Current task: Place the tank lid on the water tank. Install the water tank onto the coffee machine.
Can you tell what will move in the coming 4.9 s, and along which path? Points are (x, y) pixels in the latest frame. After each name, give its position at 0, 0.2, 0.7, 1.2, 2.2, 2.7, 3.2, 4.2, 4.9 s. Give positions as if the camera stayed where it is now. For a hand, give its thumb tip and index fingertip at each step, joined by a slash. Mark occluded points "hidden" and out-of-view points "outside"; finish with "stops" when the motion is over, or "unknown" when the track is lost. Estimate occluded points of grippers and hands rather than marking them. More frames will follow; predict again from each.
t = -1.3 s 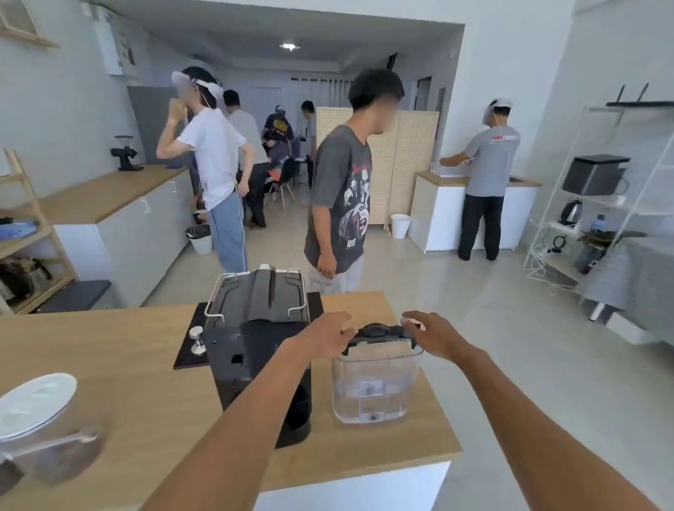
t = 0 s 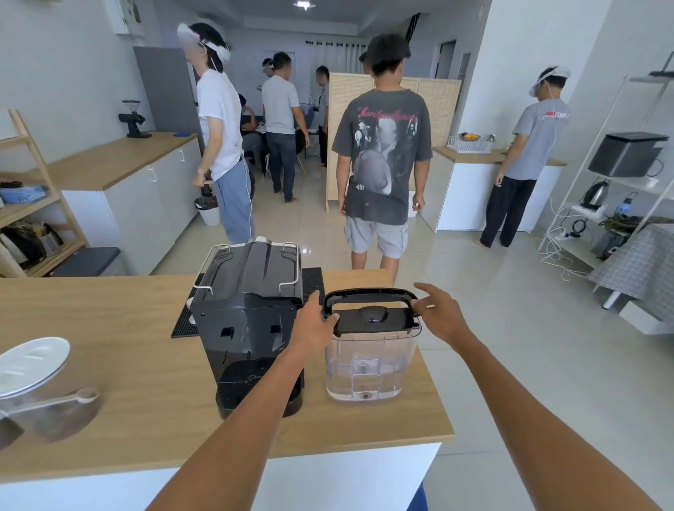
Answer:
black tank lid with handle: (372, 314) (372, 315) (372, 312) (373, 313) (371, 320) (372, 320) (371, 320) (367, 304) (280, 305)
clear plastic water tank: (369, 363) (369, 363) (369, 363) (369, 363) (369, 363) (369, 365) (369, 363) (365, 354) (274, 370)
left hand: (335, 313)/(319, 291) (342, 321)/(333, 305) (343, 315)/(336, 290) (355, 312)/(347, 299) (353, 331)/(345, 304) (347, 331)/(322, 327) (356, 350)/(321, 323) (346, 335)/(308, 296) (245, 343)/(210, 295)
right hand: (414, 302)/(415, 288) (414, 307)/(414, 299) (417, 310)/(412, 294) (418, 314)/(413, 303) (408, 338)/(409, 306) (406, 325)/(416, 303) (391, 352)/(409, 317) (389, 334)/(421, 292) (302, 342)/(339, 292)

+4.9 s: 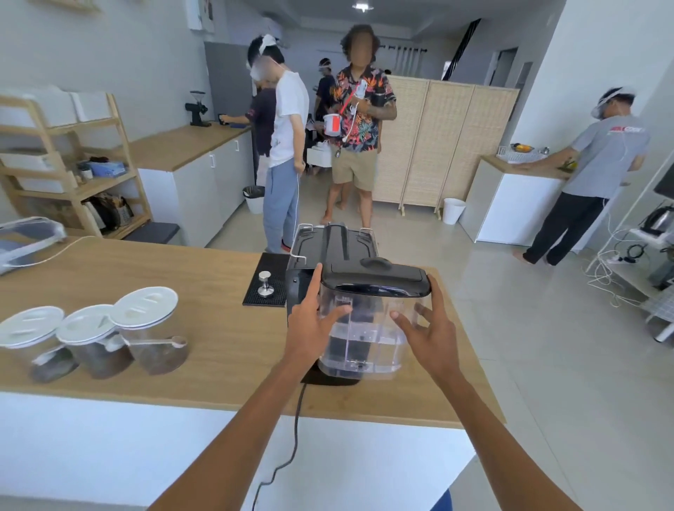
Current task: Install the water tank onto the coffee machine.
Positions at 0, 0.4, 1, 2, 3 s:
black tank lid with handle: (375, 277) (340, 269) (338, 268) (334, 289) (333, 287)
clear plastic water tank: (365, 332) (330, 321) (328, 316) (327, 332) (328, 332)
left hand: (351, 303)/(314, 262) (316, 294)/(282, 255) (314, 296)/(286, 256) (309, 312)/(282, 274) (298, 320)/(275, 287)
right hand: (391, 312)/(427, 273) (355, 299)/(389, 260) (353, 298)/(385, 261) (349, 314)/(385, 286) (364, 308)/(386, 283)

